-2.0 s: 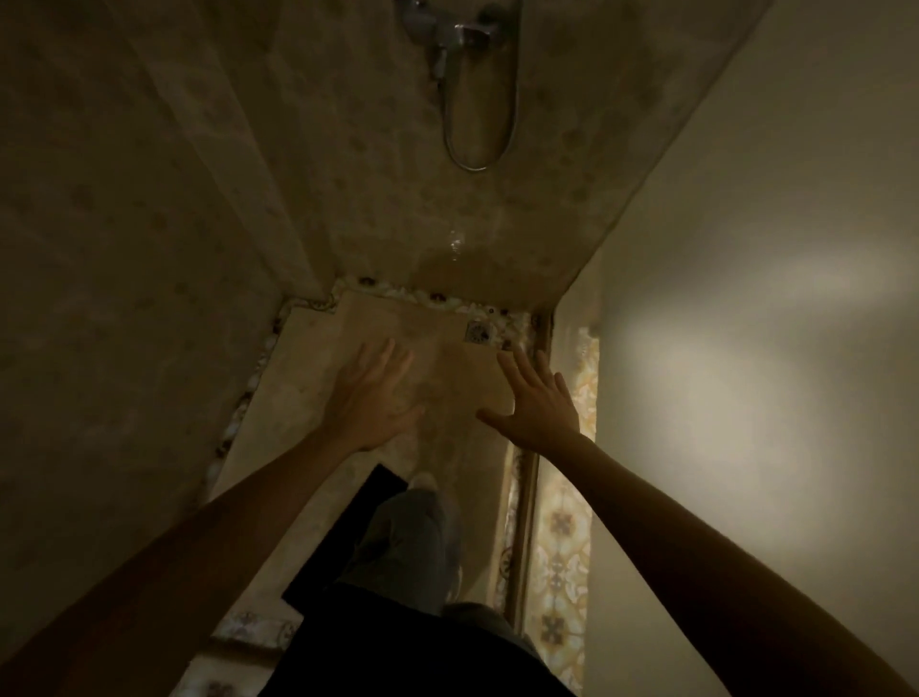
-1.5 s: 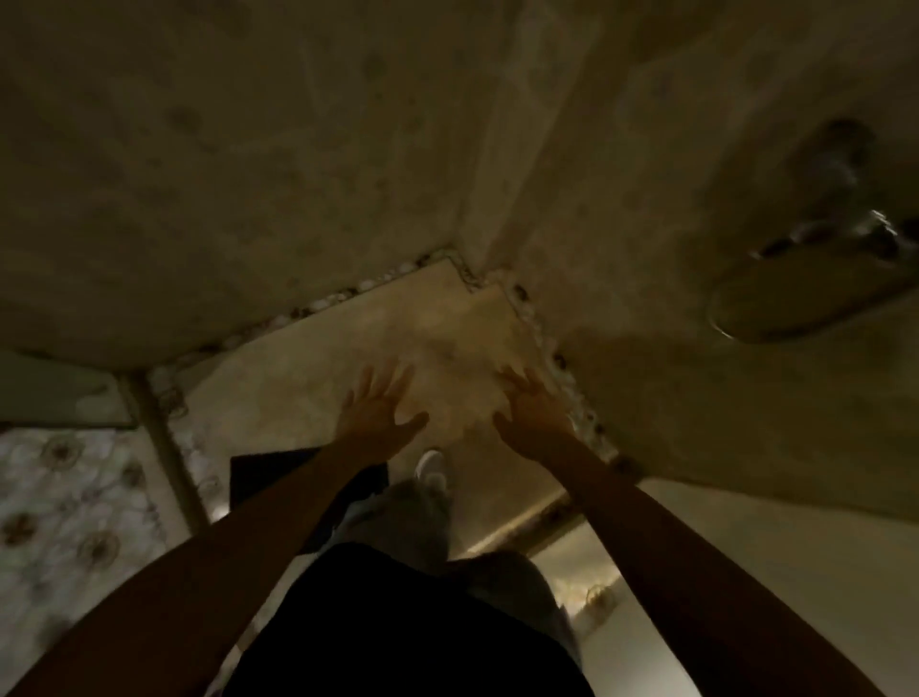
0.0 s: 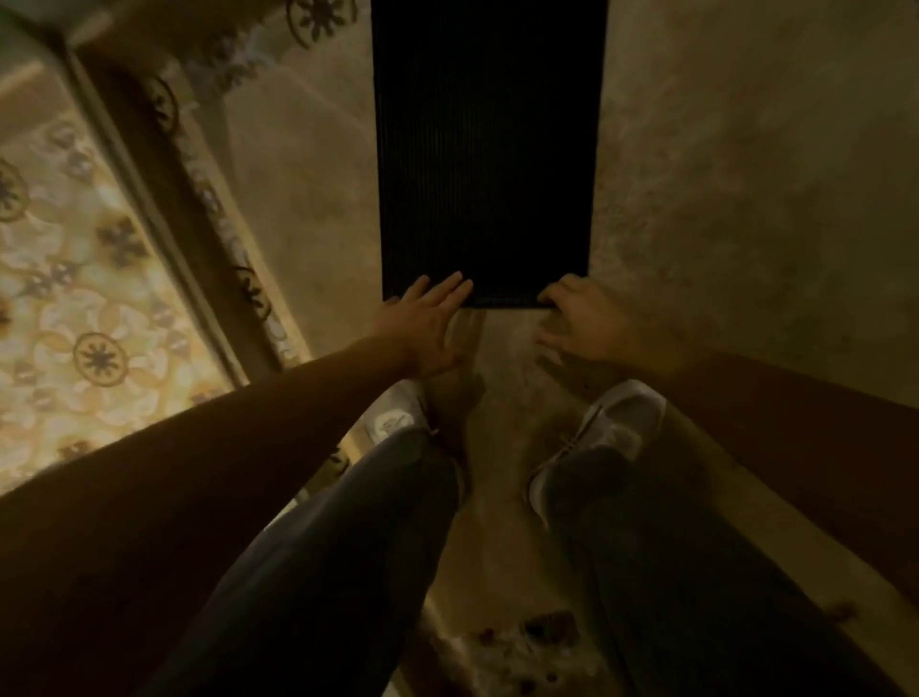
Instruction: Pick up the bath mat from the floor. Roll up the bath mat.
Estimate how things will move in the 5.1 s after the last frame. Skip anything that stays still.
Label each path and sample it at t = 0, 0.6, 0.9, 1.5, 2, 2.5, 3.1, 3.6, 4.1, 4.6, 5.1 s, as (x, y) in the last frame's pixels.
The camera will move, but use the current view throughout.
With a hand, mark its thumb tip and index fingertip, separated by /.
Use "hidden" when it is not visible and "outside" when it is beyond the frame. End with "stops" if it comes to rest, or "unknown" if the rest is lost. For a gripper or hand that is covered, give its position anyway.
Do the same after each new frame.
black rubber bath mat: (488, 144) (475, 179) (464, 143) (473, 134) (475, 140) (476, 133) (477, 131) (477, 127) stops
left hand: (467, 348)/(467, 276) (463, 294)/(468, 275) (464, 295)/(478, 268) (461, 267)/(485, 254) (465, 286)/(482, 260) (468, 279)/(469, 256) (461, 264)/(472, 246) (463, 257)/(486, 236) (466, 246)/(488, 228) (466, 240)/(483, 235) (468, 216)/(475, 210)
right hand: (534, 335)/(544, 297) (524, 286)/(522, 271) (521, 286)/(500, 264) (513, 273)/(495, 259) (510, 281)/(497, 272) (522, 280)/(512, 258) (525, 260)/(512, 240) (526, 252)/(509, 234) (523, 243)/(509, 228) (521, 243)/(508, 231) (499, 249)/(498, 220)

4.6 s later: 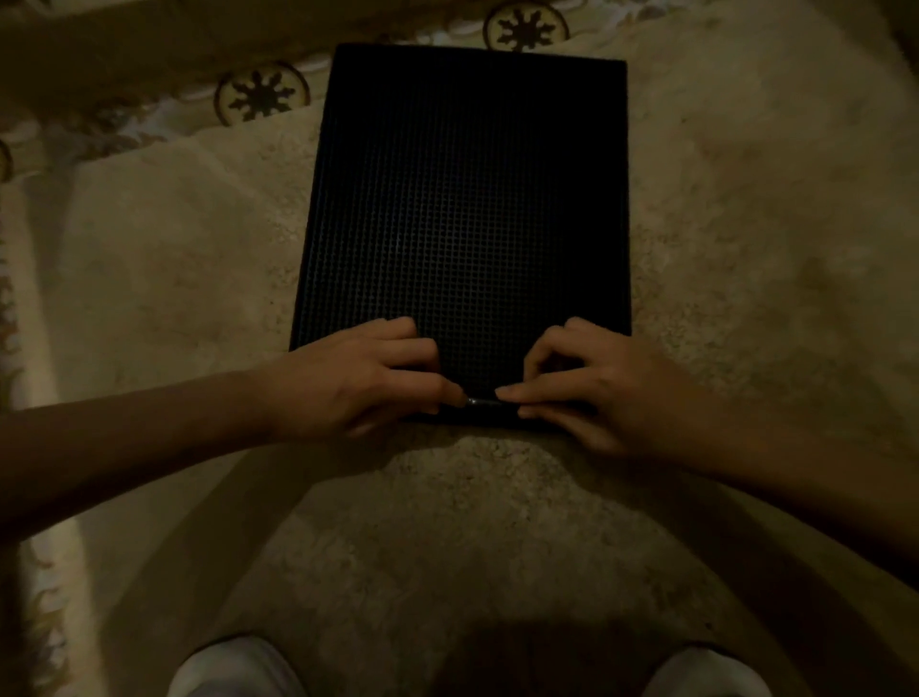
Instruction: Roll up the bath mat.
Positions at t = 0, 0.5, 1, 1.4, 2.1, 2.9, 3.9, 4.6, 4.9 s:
black rubber bath mat: (468, 223) (470, 219) (467, 212) (472, 201) (474, 187) (473, 164) (458, 165) (459, 142) (458, 135)
left hand: (431, 396)/(459, 388) (438, 356)/(449, 349) (452, 334)/(420, 332) (449, 286)/(424, 303) (446, 269)/(410, 268) (457, 204)/(415, 202) (455, 210)/(417, 208) (446, 124)/(422, 155) (451, 141)/(414, 154)
right hand: (526, 405)/(502, 385) (487, 414)/(486, 366) (488, 367)/(493, 344) (493, 294)/(514, 302) (495, 245)/(510, 270) (508, 171)/(523, 214) (497, 173)/(524, 195) (496, 135)/(517, 145) (487, 107)/(510, 142)

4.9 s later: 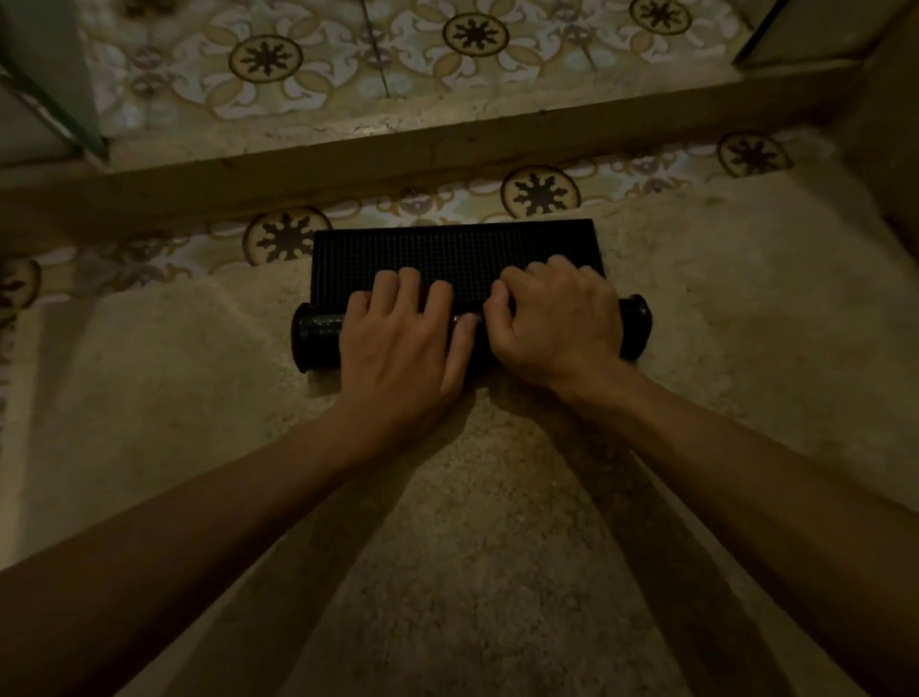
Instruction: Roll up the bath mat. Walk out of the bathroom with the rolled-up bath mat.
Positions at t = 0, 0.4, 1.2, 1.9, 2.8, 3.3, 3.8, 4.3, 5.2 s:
black rubber bath mat: (468, 302) (471, 292) (468, 256) (465, 227) (476, 244) (469, 280) hidden hidden hidden
left hand: (461, 312)/(424, 315) (464, 261)/(435, 283) (463, 246)/(433, 236) (470, 184)/(435, 201) (438, 287)/(449, 218) (412, 318)/(435, 225) unknown
right hand: (498, 280)/(519, 306) (492, 262)/(510, 271) (492, 198)/(511, 236) (489, 165)/(512, 210) (502, 283)/(498, 216) (552, 324)/(535, 240) unknown

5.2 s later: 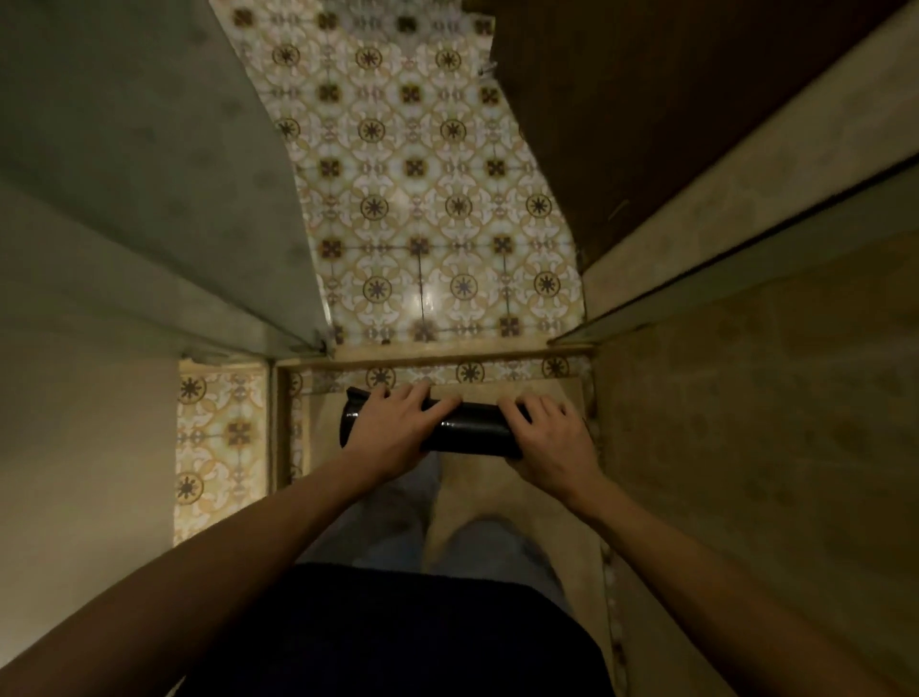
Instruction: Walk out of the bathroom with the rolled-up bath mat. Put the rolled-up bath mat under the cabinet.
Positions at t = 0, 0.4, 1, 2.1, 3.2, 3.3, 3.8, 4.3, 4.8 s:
black rubber bath mat: (462, 427) (453, 261) (436, 43) outside outside outside outside outside outside
left hand: (423, 453)/(448, 401) (412, 288)/(434, 230) (411, 69)/(413, 19) outside outside outside outside outside outside
right hand: (516, 466)/(513, 412) (504, 288)/(496, 243) (484, 61)/(466, 27) outside outside outside outside outside outside

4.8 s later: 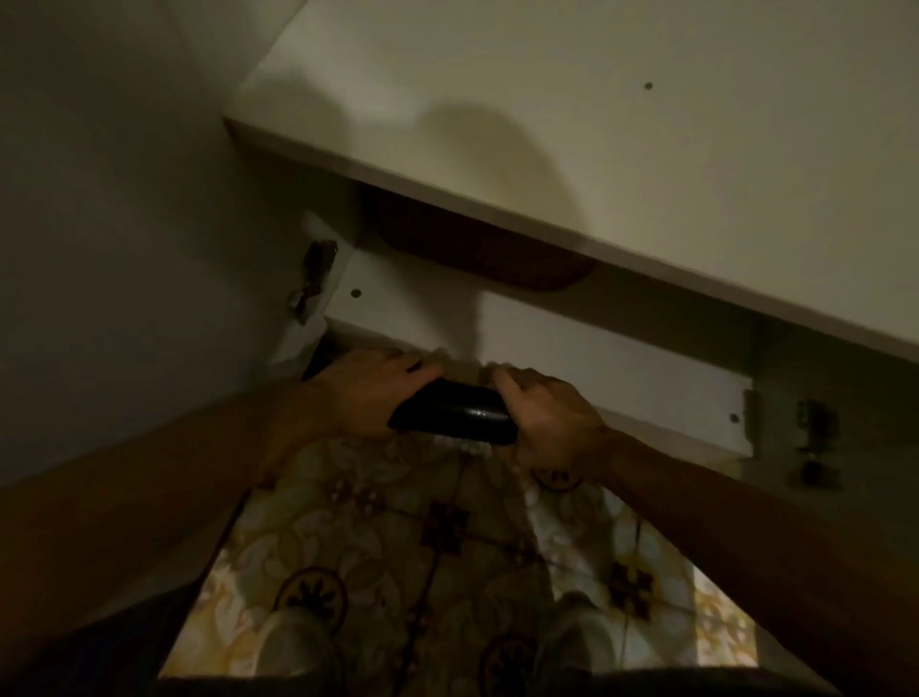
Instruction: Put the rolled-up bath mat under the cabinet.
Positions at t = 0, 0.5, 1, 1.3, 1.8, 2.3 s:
black rubber bath mat: (448, 408) (449, 331) (449, 315) (460, 308) stops
left hand: (411, 429)/(439, 368) (410, 348)/(445, 294) (410, 333)/(431, 273) (420, 316)/(435, 265) (389, 310)/(427, 263) (401, 344)/(432, 271)
right hand: (495, 448)/(488, 385) (488, 371)/(483, 306) (480, 360)/(485, 297) (495, 342)/(499, 284) (491, 338)/(495, 286) (508, 351)/(508, 286)

